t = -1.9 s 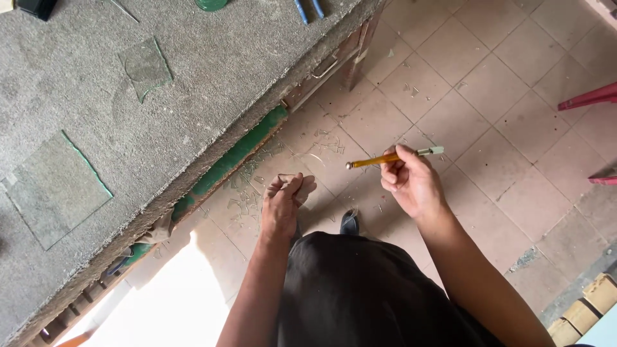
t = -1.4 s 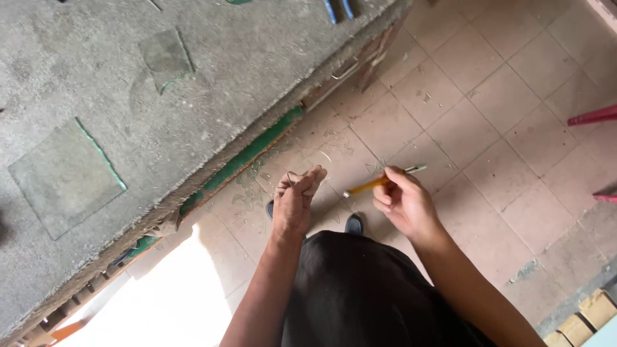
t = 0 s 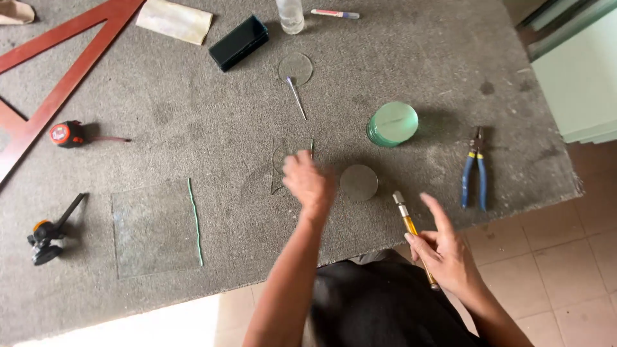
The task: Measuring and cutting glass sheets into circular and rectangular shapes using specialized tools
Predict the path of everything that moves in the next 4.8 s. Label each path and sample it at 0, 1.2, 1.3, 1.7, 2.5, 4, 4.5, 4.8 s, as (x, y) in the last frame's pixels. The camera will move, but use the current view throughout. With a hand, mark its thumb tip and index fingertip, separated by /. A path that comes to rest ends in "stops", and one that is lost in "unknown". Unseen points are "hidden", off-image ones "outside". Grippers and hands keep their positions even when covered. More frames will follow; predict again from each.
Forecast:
yellow-handled glass cutter: (414, 236) (332, 227) (329, 238) (311, 234) (306, 250) (420, 302) (396, 340) outside
small glass piece with circular cut: (292, 164) (269, 229) (262, 234) (262, 234) (262, 234) (319, 248) (351, 307) (360, 319)
left hand: (318, 169)/(305, 157) (261, 223)/(237, 218) (230, 242)/(210, 244) outside (262, 324)/(262, 324) (307, 252)/(302, 256) (341, 304)/(334, 304) (348, 316)/(343, 316)
right hand: (409, 240)/(426, 196) (319, 236)/(316, 230) (314, 240)/(313, 236) (291, 236)/(300, 245) (293, 250)/(296, 252) (427, 298)/(406, 288) outside/(401, 334) outside/(408, 346)

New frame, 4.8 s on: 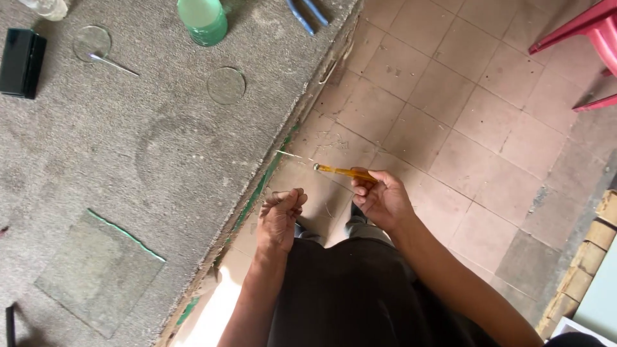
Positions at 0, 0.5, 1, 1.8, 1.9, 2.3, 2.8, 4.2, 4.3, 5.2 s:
yellow-handled glass cutter: (355, 174) (371, 167) (364, 168) (360, 168) (356, 162) (356, 167) (364, 170) (312, 114) (304, 96) (256, 50)
small glass piece with circular cut: (299, 178) (306, 176) (302, 179) (290, 177) (292, 177) (291, 179) (294, 184) (225, 93) stops
left hand: (297, 189)/(295, 193) (302, 188)/(299, 192) (301, 191)/(300, 195) (295, 195)/(291, 192) (290, 193)/(290, 191) (292, 192)/(292, 191) (290, 191)/(291, 190) (214, 105)/(210, 103) (204, 109)/(186, 109) (122, 319)/(109, 336)
right hand: (371, 171)/(356, 169) (388, 161)/(370, 160) (377, 164)/(363, 164) (375, 162)/(359, 162) (374, 156)/(358, 155) (371, 160)/(358, 162) (381, 162)/(367, 164) (314, 101)/(311, 107) (299, 85)/(304, 71) (238, 129)/(238, 128)

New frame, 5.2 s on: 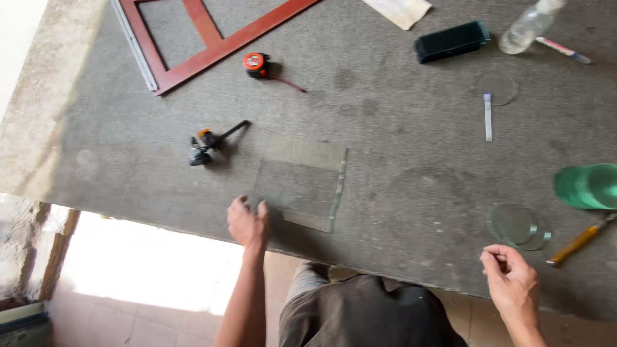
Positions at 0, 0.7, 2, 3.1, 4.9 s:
black compass circle cutter: (209, 144) (209, 144) (325, 180) (336, 179) (439, 245)
round amber cap: (204, 134) (201, 133) (329, 172) (345, 172) (466, 254)
left hand: (262, 204)/(245, 198) (208, 150)/(196, 153) (316, 187)/(318, 166) (333, 185)/(328, 167) (425, 234)/(431, 229)
right hand: (487, 255)/(486, 252) (356, 242)/(356, 239) (364, 195)/(361, 195) (377, 187)/(374, 187) (447, 251)/(452, 246)

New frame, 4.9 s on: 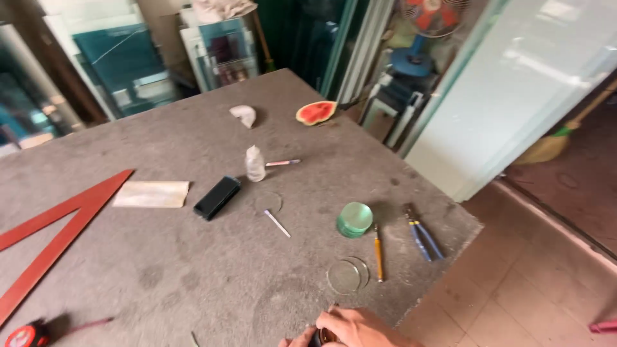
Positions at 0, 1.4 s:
black compass circle cutter: (318, 338) (287, 315)
round amber cap: (328, 335) (335, 286)
left hand: (309, 333)/(310, 325) (298, 319)/(285, 302)
right hand: (322, 342)/(322, 333) (331, 298)/(328, 279)

